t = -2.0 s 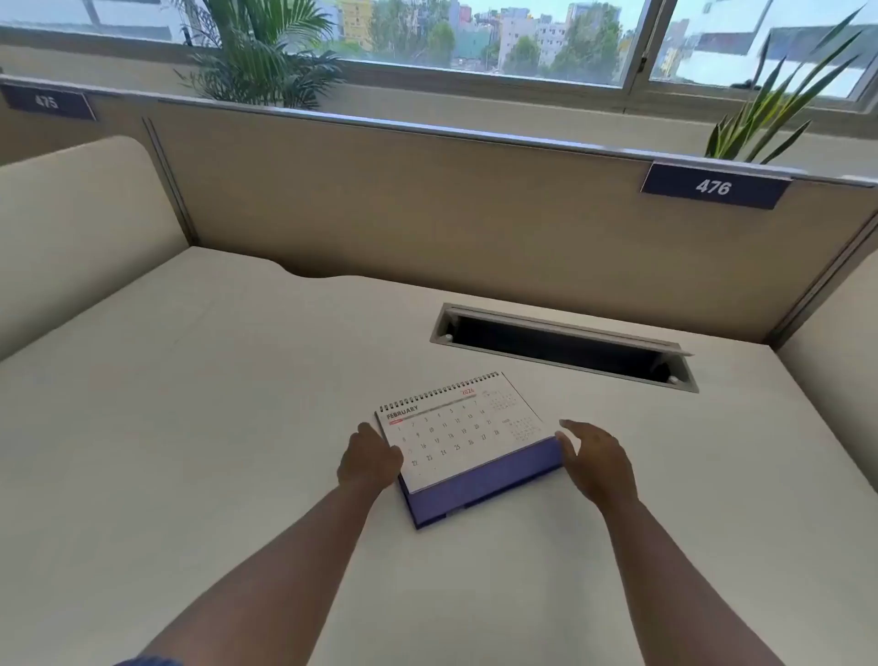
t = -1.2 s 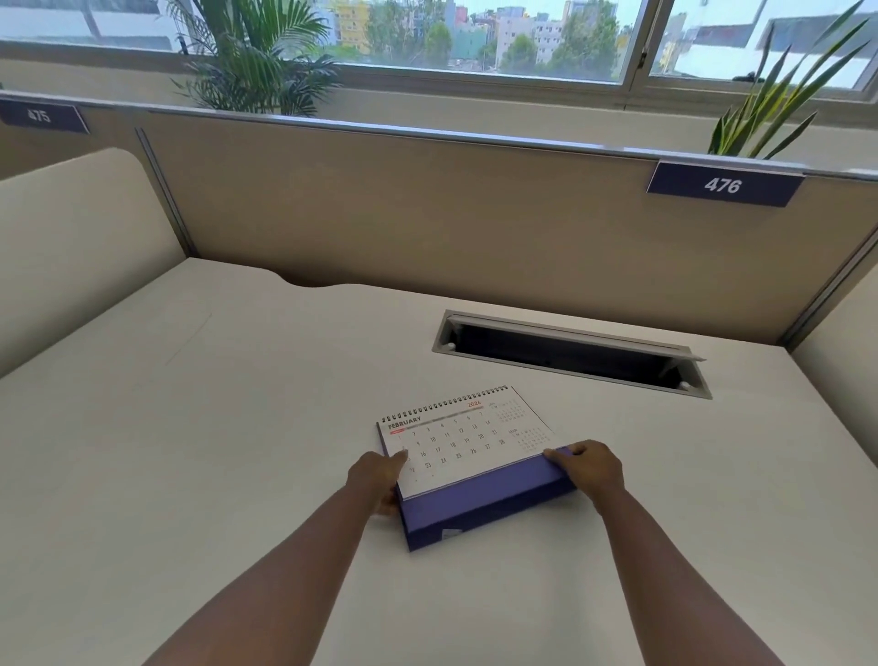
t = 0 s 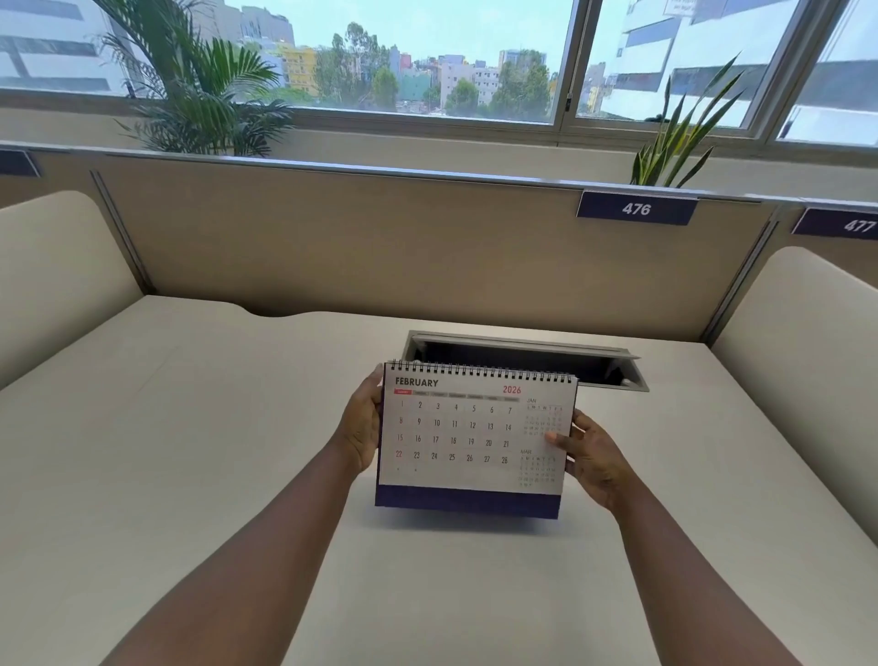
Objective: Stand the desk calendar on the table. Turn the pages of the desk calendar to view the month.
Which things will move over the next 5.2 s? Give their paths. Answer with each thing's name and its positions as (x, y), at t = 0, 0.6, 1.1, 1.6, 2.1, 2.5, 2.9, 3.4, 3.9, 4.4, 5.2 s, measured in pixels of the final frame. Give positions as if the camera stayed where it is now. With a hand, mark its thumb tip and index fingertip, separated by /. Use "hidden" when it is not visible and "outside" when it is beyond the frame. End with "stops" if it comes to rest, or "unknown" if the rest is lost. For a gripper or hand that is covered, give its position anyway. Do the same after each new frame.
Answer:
left hand: (382, 368)/(417, 388) (396, 380)/(411, 401) (397, 381)/(411, 401) (400, 385)/(416, 403) (368, 356)/(418, 405) (362, 353)/(417, 408) (394, 357)/(414, 408) (409, 382)/(414, 405) (409, 379)/(414, 400) (408, 382)/(415, 402) (369, 356)/(416, 416)
right hand: (542, 438)/(544, 411) (600, 446)/(582, 443) (578, 402)/(553, 427) (552, 379)/(542, 397) (562, 400)/(571, 341) (563, 414)/(559, 372) (565, 431)/(553, 400) (579, 397)/(552, 426) (575, 390)/(546, 427) (559, 389)/(563, 401) (665, 329)/(558, 341)

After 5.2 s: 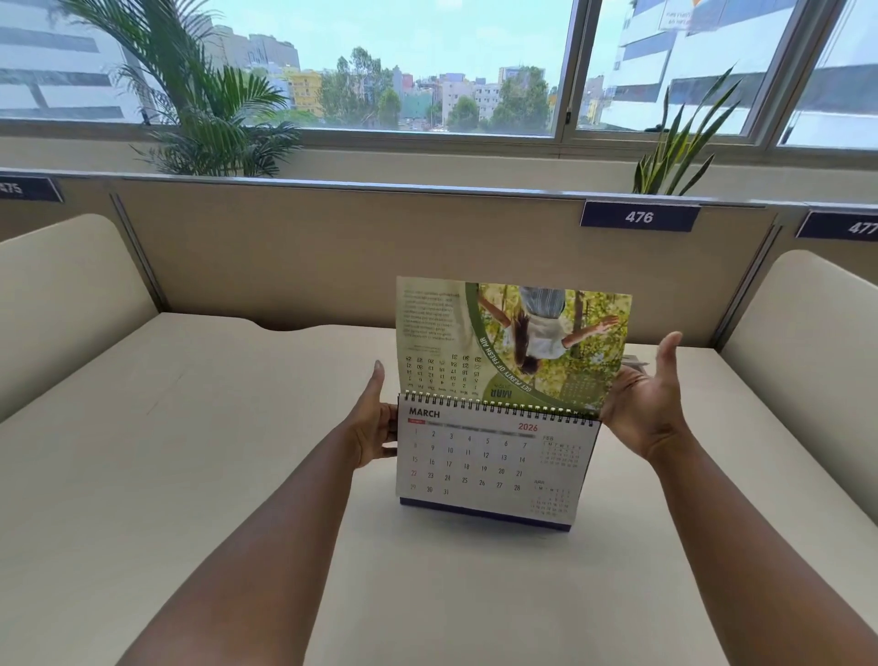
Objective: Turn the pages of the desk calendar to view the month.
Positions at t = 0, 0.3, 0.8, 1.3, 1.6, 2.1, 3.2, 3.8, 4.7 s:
left hand: (381, 366)/(428, 424) (379, 363)/(431, 424) (423, 384)/(432, 421) (434, 422)/(428, 418) (434, 417)/(428, 416) (435, 415)/(430, 417) (436, 418)/(431, 416) (426, 415)/(430, 412) (432, 399)/(430, 416)
right hand: (672, 332)/(566, 347) (662, 336)/(572, 343) (615, 357)/(560, 402) (584, 401)/(558, 442) (575, 393)/(551, 434) (561, 400)/(564, 413) (582, 359)/(591, 348) (594, 409)/(584, 400) (601, 422)/(602, 411)

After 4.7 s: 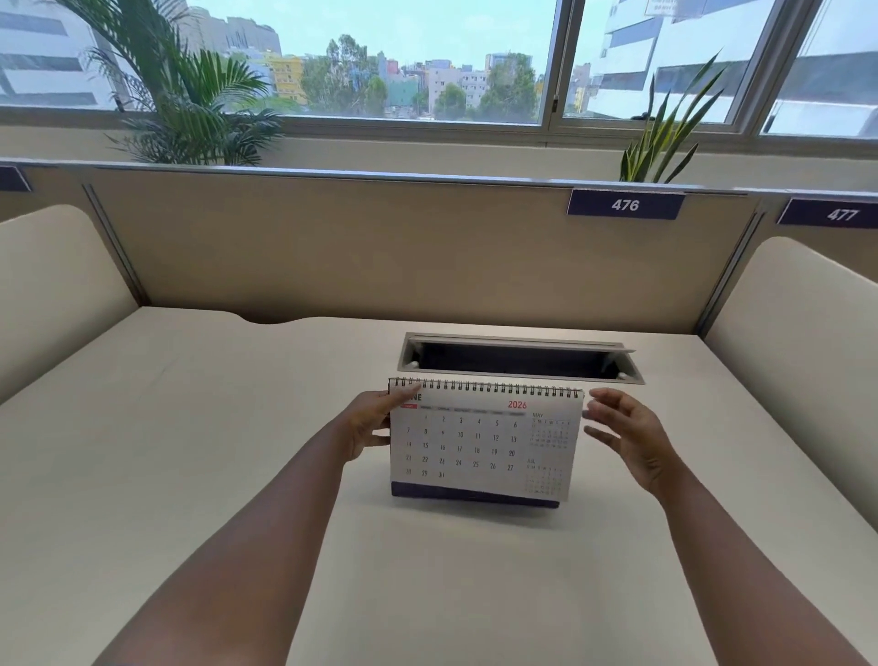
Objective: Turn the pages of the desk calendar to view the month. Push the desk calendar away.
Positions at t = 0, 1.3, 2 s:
spiral-bound desk calendar with blue base: (483, 442) (555, 410) (580, 411)
left hand: (420, 389)/(418, 407) (504, 386)/(498, 371) (504, 399)/(517, 374)
right hand: (587, 409)/(588, 398) (627, 421)/(624, 411) (646, 428)/(642, 412)

